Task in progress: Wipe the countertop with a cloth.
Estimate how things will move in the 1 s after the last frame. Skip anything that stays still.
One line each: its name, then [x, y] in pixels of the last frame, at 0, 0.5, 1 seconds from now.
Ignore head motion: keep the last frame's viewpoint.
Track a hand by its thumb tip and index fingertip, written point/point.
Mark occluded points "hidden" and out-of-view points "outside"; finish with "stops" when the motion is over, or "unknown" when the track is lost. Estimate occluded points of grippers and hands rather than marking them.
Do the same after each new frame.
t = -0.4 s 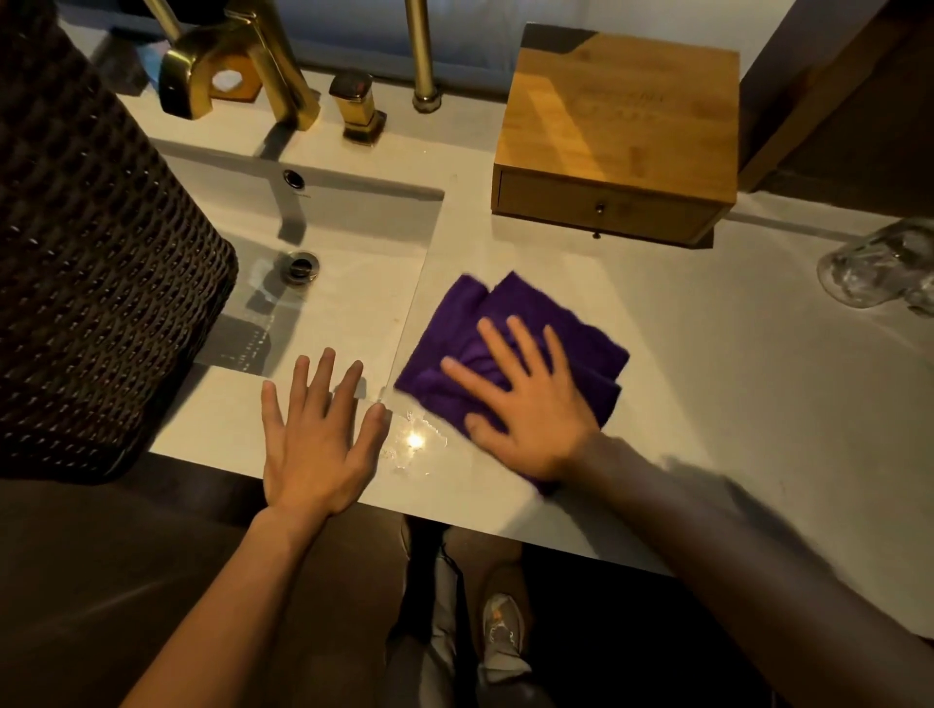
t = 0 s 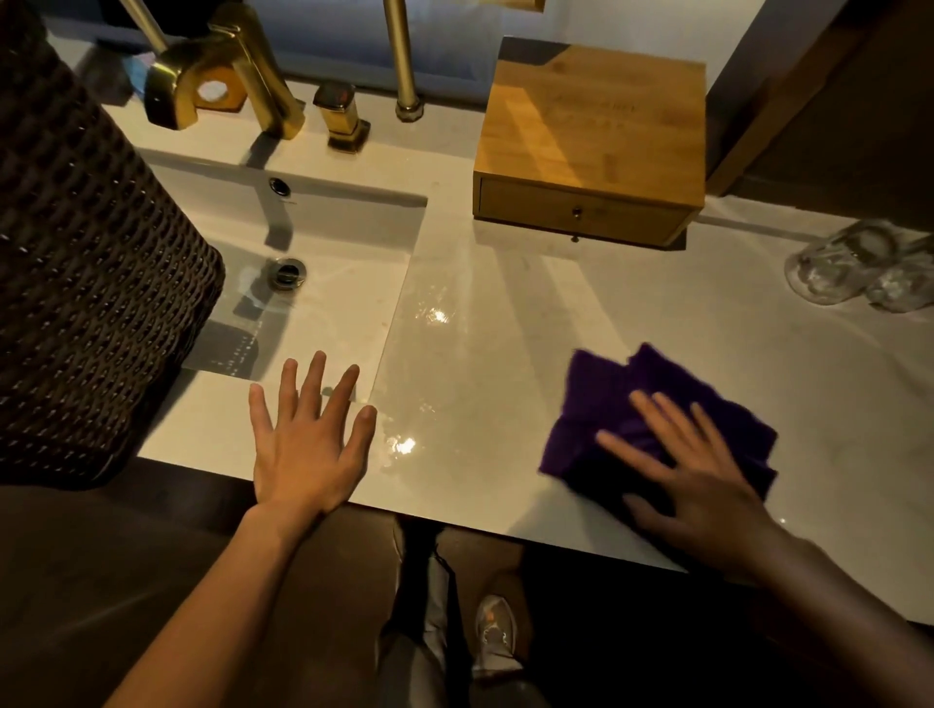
purple cloth: [658, 442] [599, 329] [594, 453]
right hand: [623, 495]/[602, 430] [540, 330]/[558, 280] [567, 522]/[539, 463]

